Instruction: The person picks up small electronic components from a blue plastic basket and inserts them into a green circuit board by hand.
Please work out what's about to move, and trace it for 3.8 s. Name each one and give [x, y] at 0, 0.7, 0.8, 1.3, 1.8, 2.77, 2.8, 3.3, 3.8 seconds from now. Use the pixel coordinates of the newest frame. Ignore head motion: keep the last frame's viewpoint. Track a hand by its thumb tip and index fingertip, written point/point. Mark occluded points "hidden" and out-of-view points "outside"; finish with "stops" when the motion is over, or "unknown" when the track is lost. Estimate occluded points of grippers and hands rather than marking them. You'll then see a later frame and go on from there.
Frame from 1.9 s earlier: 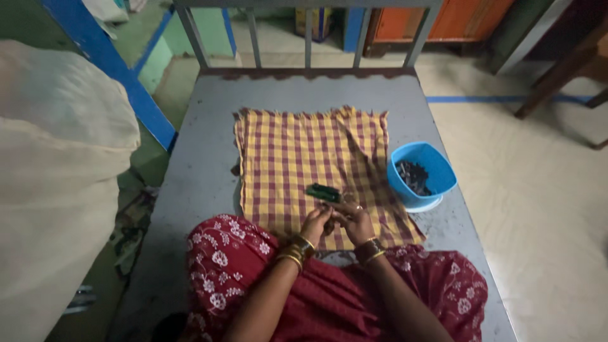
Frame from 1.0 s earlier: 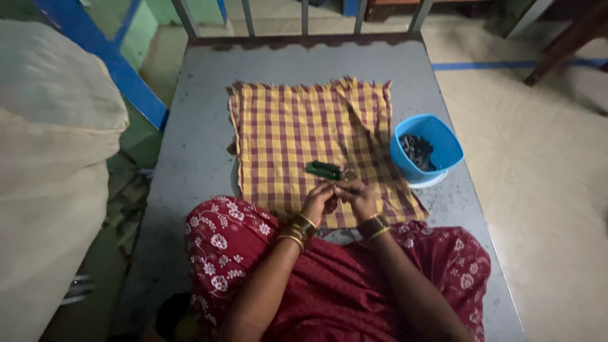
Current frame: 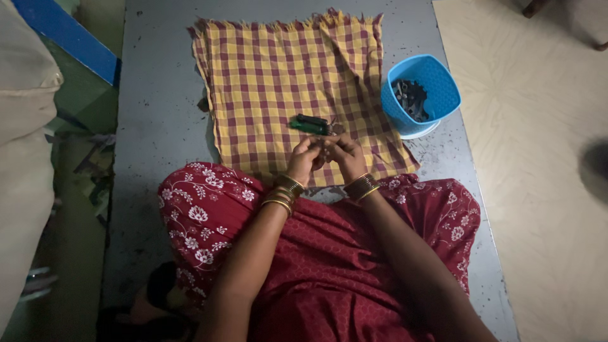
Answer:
small bunch of dark components with metal ends: [322, 150] [321, 150] [320, 150] [323, 152] [319, 152] [326, 143] [325, 143] [331, 139] [331, 128]
left hand: [319, 145]/[325, 141] [321, 146]/[324, 147] [319, 145]/[324, 146] [323, 147]/[327, 143] [317, 144]/[323, 143] [325, 131]/[333, 136] [325, 131]/[333, 137] [316, 131]/[318, 132] [314, 122]/[319, 120]
right hand: [329, 144]/[325, 141] [327, 144]/[323, 140] [326, 145]/[322, 140] [328, 142]/[326, 145] [326, 146]/[320, 138] [330, 139]/[328, 129] [330, 138]/[328, 129] [365, 125]/[356, 136] [350, 122]/[347, 124]

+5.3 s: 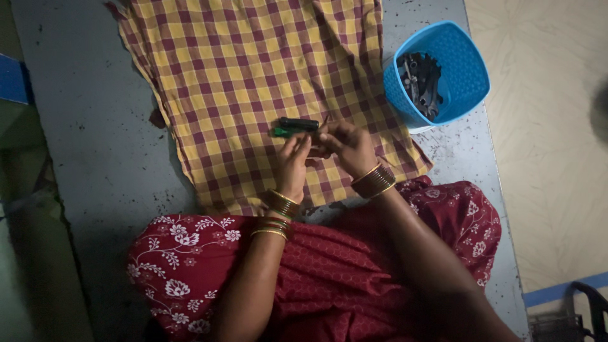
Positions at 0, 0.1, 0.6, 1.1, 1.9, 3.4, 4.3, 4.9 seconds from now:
small dark component: hidden hidden hidden hidden hidden [419, 88] [323, 139] [319, 134]
left hand: [308, 136]/[316, 138] [310, 137]/[316, 138] [314, 141]/[319, 141] [317, 141]/[322, 142] [306, 138]/[316, 140] [330, 150]/[333, 149] [290, 135]/[304, 143] [293, 133]/[304, 141]
right hand: [323, 137]/[321, 131] [322, 136]/[320, 132] [318, 134]/[317, 136] [324, 134]/[323, 138] [317, 140]/[318, 143] [428, 84]/[420, 93] [332, 137]/[332, 119] [327, 129]/[327, 129]

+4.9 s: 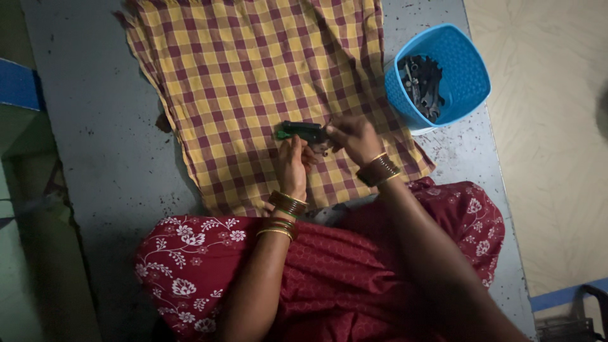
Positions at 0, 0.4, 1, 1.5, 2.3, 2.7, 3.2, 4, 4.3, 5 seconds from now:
small dark component: [320, 136] [311, 140] [307, 140] [310, 142] hidden hidden hidden hidden hidden hidden
left hand: [294, 135]/[305, 143] [309, 140]/[314, 140] [296, 135]/[309, 139] [304, 141]/[311, 139] [305, 139]/[312, 140] [316, 142]/[318, 143] [299, 140]/[302, 140] [310, 140]/[312, 139] [311, 141]/[312, 141] [310, 142]/[309, 143]
right hand: [328, 131]/[328, 131] [317, 139]/[317, 137] [315, 145]/[315, 136] [320, 141]/[315, 129] [315, 147]/[312, 139] [319, 135]/[319, 145] [308, 151]/[305, 138] [316, 143]/[313, 138] [322, 140]/[318, 129] [431, 92]/[432, 85]

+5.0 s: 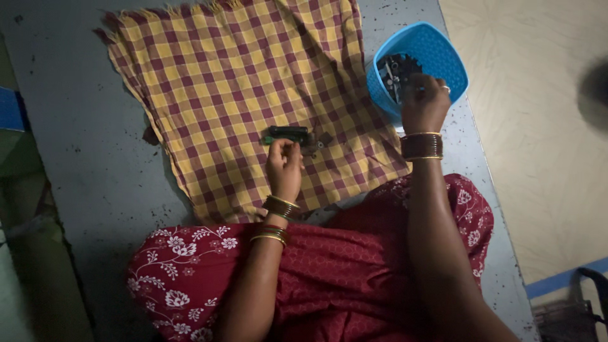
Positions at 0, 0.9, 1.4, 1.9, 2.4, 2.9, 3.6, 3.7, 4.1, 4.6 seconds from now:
small bunch of dark components with metal ends: [307, 147] [293, 152] [299, 154] [295, 158] [297, 156] [298, 154] [304, 153] [300, 153] [284, 156] [290, 153]
small dark component: [410, 87] [300, 141] [294, 141] [292, 146] hidden hidden hidden hidden hidden hidden
left hand: [297, 143]/[296, 144] [278, 142]/[281, 144] [287, 142]/[293, 137] [281, 140]/[292, 139] [291, 149]/[292, 139] [292, 146]/[294, 141] [304, 150]/[305, 146] [299, 149]/[302, 142] [270, 142]/[277, 136] [277, 140]/[285, 144]
right hand: [412, 86]/[413, 79] [306, 143]/[305, 133] [306, 143]/[295, 132] [297, 147]/[293, 139] [297, 145]/[302, 139] [300, 147]/[303, 140] [309, 138]/[304, 150] [304, 135]/[303, 139] [287, 161]/[286, 139] [297, 150]/[291, 135]

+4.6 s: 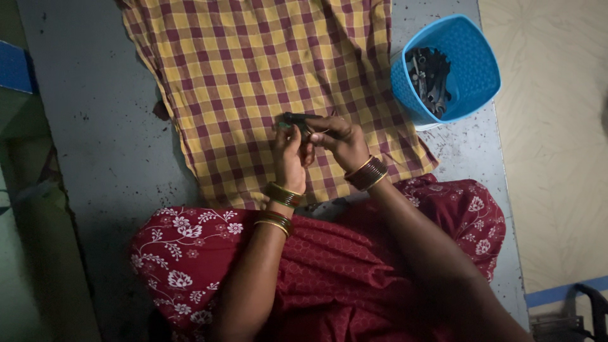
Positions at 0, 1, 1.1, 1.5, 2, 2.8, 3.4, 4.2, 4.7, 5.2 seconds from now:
small bunch of dark components with metal ends: [306, 140] [326, 138] [328, 140] [312, 140] [325, 141] [326, 138] [308, 141] [310, 143] [316, 146] [319, 142]
small dark component: hidden hidden hidden hidden hidden [437, 80] [324, 134] [323, 139] [317, 136] [317, 132]
left hand: [294, 125]/[302, 130] [324, 136]/[320, 130] [328, 140]/[324, 129] [305, 130]/[310, 126] [322, 133]/[316, 127] [313, 133]/[313, 134] [295, 125]/[295, 125] [301, 126]/[302, 128] [307, 130]/[315, 128] [313, 132]/[316, 131]
right hand: [314, 138]/[309, 121] [330, 119]/[320, 138] [330, 119]/[320, 142] [319, 135]/[316, 134] [356, 107]/[357, 98] [439, 80]/[443, 75] [335, 132]/[338, 127] [333, 138]/[339, 125] [324, 137]/[322, 129] [321, 129]/[319, 136]

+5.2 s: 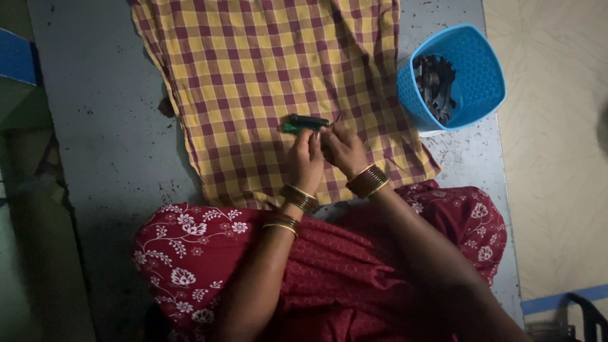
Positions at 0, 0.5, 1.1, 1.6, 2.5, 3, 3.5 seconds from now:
small dark component: hidden hidden hidden hidden [441, 100] [321, 141] [316, 134]
left hand: [316, 134]/[318, 132] [303, 130]/[312, 132] [315, 132]/[318, 132] [313, 133]/[315, 133] [321, 133]/[323, 134] [301, 129]/[304, 131] [304, 130]/[307, 132]
right hand: [323, 131]/[321, 138] [315, 143]/[316, 136] [323, 135]/[324, 123] [320, 137]/[321, 126] [450, 91]/[453, 91] [329, 142]/[330, 130] [325, 137]/[323, 132]

